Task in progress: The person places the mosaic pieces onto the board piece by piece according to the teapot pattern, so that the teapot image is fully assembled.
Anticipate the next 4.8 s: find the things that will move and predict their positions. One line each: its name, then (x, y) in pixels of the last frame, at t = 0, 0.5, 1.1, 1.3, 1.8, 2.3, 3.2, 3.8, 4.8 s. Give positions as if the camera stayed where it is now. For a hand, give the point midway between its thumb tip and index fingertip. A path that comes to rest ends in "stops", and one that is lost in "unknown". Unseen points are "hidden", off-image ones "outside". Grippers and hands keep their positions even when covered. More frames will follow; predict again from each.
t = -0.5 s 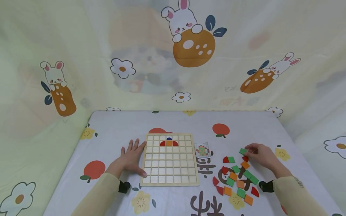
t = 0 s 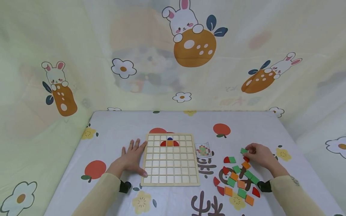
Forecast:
green square tile: (244, 151) (246, 150) (246, 150) (244, 148) (222, 144) (198, 142) (168, 147) (165, 148) (164, 149)
right hand: (248, 151) (250, 149) (251, 149) (249, 148) (227, 144) (205, 141) (175, 147) (172, 149) (171, 149)

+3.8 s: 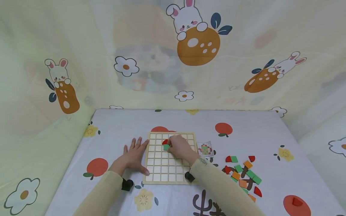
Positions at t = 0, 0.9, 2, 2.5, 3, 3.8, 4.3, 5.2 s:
green square tile: (234, 159) (234, 159) (234, 159) (234, 159) (234, 159) (234, 159) (235, 159) (230, 153)
right hand: (173, 147) (173, 148) (173, 146) (197, 140) (232, 148) (239, 157) (239, 158) (235, 152)

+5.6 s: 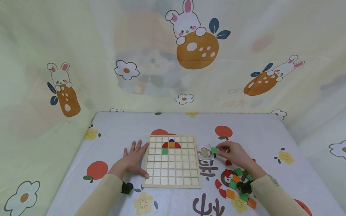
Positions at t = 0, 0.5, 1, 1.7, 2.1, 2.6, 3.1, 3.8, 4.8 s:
green square tile: (215, 151) (199, 148) (187, 148) (177, 151) (174, 151) (173, 151) stops
right hand: (220, 150) (205, 148) (193, 148) (184, 150) (181, 149) (179, 150) (178, 151) (178, 151) (203, 144)

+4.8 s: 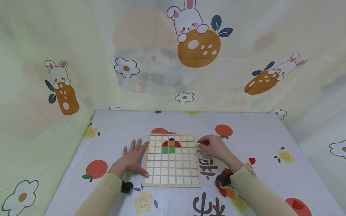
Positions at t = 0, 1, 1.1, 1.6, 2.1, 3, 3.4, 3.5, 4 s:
green square tile: (239, 171) (239, 171) (239, 171) (239, 171) (239, 171) (239, 167) (233, 159) (230, 157) (212, 149)
right hand: (203, 144) (241, 161) (242, 164) (242, 169) (244, 169) (244, 165) (237, 158) (235, 156) (219, 148)

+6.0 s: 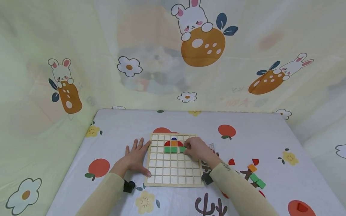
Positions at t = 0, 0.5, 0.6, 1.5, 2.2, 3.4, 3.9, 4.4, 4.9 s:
right hand: (189, 149) (187, 150) (187, 149) (188, 145) (190, 144) (251, 159) (266, 175) (265, 182) (265, 182)

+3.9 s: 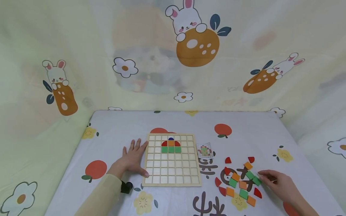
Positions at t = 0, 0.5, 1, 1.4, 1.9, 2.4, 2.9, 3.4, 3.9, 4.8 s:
green square tile: (257, 181) (257, 181) (257, 180) (260, 179) (243, 166) (216, 158) (191, 157) (178, 156) (172, 156) (171, 156)
right hand: (261, 172) (261, 179) (260, 179) (264, 177) (248, 165) (220, 158) (198, 156) (184, 155) (178, 155) (178, 155)

